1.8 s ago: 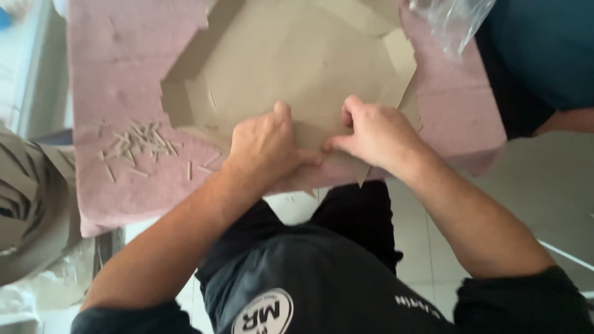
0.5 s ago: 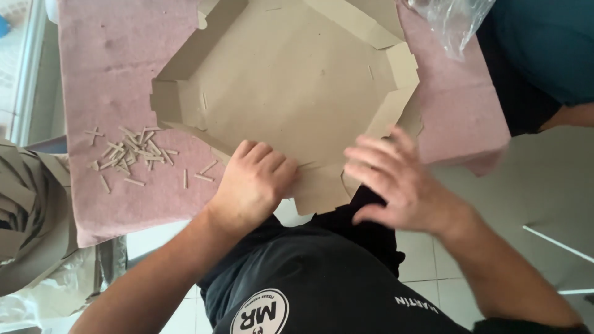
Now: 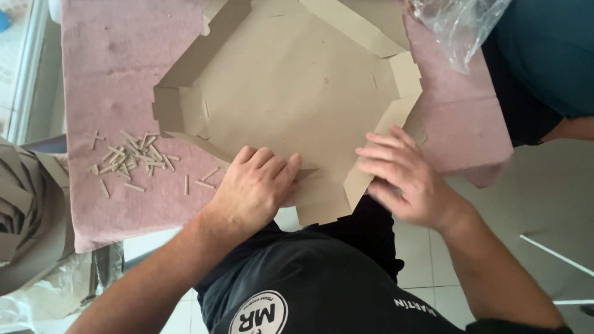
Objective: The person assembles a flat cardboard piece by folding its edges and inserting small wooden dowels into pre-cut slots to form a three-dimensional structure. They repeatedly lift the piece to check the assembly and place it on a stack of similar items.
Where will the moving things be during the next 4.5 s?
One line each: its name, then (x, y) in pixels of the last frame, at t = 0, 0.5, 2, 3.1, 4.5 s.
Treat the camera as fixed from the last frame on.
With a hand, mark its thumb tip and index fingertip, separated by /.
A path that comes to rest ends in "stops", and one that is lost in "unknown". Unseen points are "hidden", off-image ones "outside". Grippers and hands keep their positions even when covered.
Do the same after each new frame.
brown cardboard octagonal tray: (288, 97) (293, 96) (314, 84) (315, 102) (323, 83)
left hand: (299, 176)/(297, 160) (296, 187)/(300, 178) (312, 184)/(302, 185) (299, 184)/(298, 172) (307, 170)/(305, 175)
right hand: (362, 188)/(361, 170) (351, 165)/(359, 165) (379, 178)/(392, 166) (348, 180)/(354, 173) (337, 162)/(351, 163)

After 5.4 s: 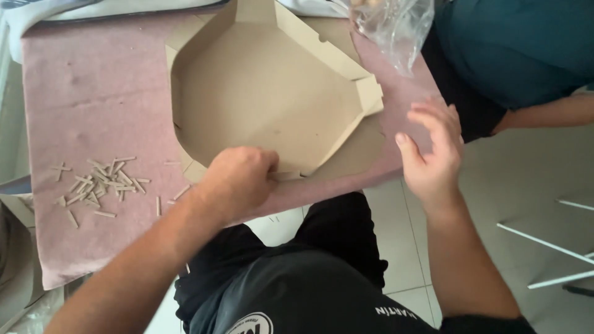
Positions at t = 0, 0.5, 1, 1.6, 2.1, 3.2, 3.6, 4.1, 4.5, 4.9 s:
brown cardboard octagonal tray: (267, 93) (265, 126) (262, 114) (251, 101) (266, 105) (271, 92) (270, 94) (272, 93) (274, 110) (263, 140)
left hand: (263, 184)/(261, 187) (204, 208)/(230, 184) (260, 192)/(253, 198) (251, 174)/(255, 170) (247, 203)/(262, 175) (274, 171)/(276, 177) (273, 178)/(266, 183) (273, 174)/(268, 177) (237, 193)/(233, 197) (266, 226)/(268, 223)
right hand: (404, 133)/(410, 121) (337, 174)/(330, 178) (313, 186)/(312, 184) (305, 168)/(313, 170) (317, 162)/(316, 172) (309, 151)/(310, 166) (292, 163)/(306, 163) (290, 164)/(303, 166) (371, 187)/(381, 168) (344, 184)/(327, 189)

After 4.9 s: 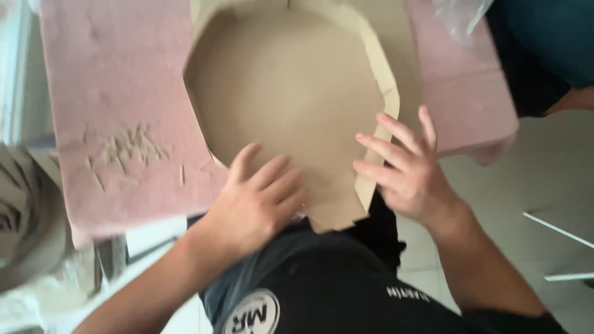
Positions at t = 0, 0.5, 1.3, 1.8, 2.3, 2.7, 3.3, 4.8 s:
brown cardboard octagonal tray: (292, 102) (295, 70) (283, 61) (287, 59) (299, 50) (314, 55) (333, 35) (309, 39)
left hand: (291, 197)/(292, 194) (295, 160)/(280, 163) (318, 182)/(294, 158) (323, 203)/(302, 160) (304, 157)/(316, 139) (307, 150)/(303, 148) (320, 128)/(318, 122) (326, 129)/(324, 130)
right hand: (378, 157)/(358, 162) (352, 151)/(349, 156) (347, 150)/(353, 151) (350, 136)/(357, 139) (345, 141)/(352, 147) (339, 145)/(349, 146) (340, 134)/(346, 136) (338, 120)/(342, 128)

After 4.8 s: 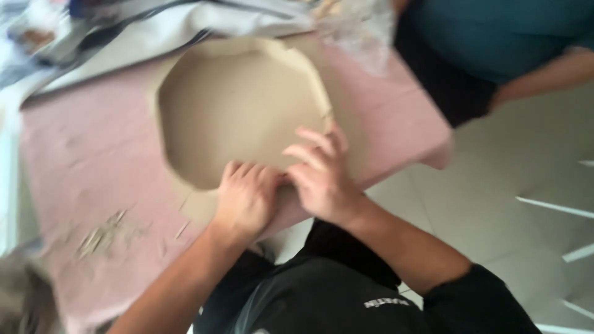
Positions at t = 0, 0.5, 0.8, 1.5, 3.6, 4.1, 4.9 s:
brown cardboard octagonal tray: (244, 113) (238, 113) (235, 115) (231, 125) hidden hidden hidden
left hand: (278, 179)/(278, 180) (274, 198)/(262, 188) (260, 189)/(262, 194) (253, 188)/(254, 191) outside outside (24, 272)/outside
right hand: (284, 170)/(290, 175) (279, 182)/(284, 176) (278, 178)/(283, 174) (316, 170)/(327, 158) (263, 210)/(264, 195) unknown

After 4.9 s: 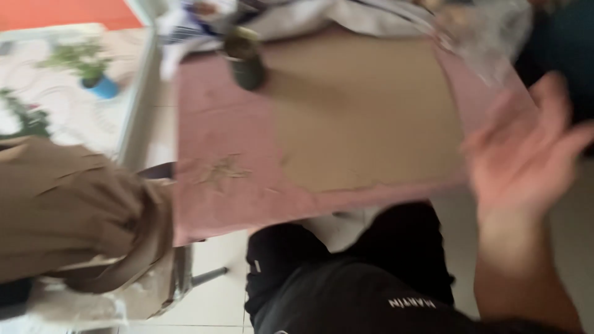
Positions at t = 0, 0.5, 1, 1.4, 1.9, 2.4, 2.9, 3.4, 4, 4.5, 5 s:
flat die-cut cardboard sheet: (367, 113) (367, 113) (367, 113) (367, 113) (391, 100) (385, 101) (387, 109) (385, 116) (380, 108) stops
left hand: (184, 148)/(162, 110) (423, 199)/(414, 146) (311, 203)/(286, 143) (380, 181)/(366, 147) (387, 160)/(374, 166) (387, 172)/(367, 124) (455, 189)/(433, 177) (384, 185)/(377, 175) (391, 183)/(366, 152) (401, 188)/(391, 188) (417, 202)/(411, 182)
right hand: (586, 133)/(545, 79) (431, 185)/(450, 138) (423, 189)/(439, 137) outside (415, 164)/(416, 163) (433, 166)/(447, 144) (490, 210)/(516, 152) (423, 197)/(418, 188) (411, 170)/(432, 158) (428, 191)/(432, 186) (454, 207)/(464, 154)

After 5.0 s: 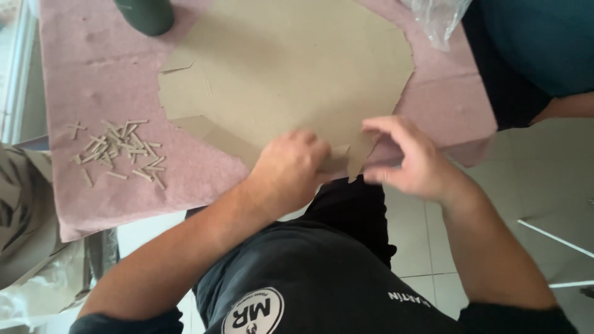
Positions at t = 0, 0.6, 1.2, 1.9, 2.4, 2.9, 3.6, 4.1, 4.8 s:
flat die-cut cardboard sheet: (286, 74) (295, 79) (300, 73) (311, 85) (314, 92) (309, 78) (310, 79) (312, 80) (317, 77)
left hand: (329, 181)/(320, 160) (286, 181)/(289, 169) (288, 159)/(251, 124) (341, 191)/(320, 188) (278, 170)/(266, 169) (317, 172)/(277, 153) (317, 183)/(302, 180) (327, 178)/(317, 184) (270, 168)/(271, 170)
right hand: (363, 181)/(366, 123) (299, 170)/(300, 165) (354, 150)/(372, 132) (368, 203)/(373, 189) (341, 191)/(329, 184) (335, 159)/(350, 128) (335, 179)/(354, 176) (356, 219)/(361, 145) (347, 163)/(345, 160)

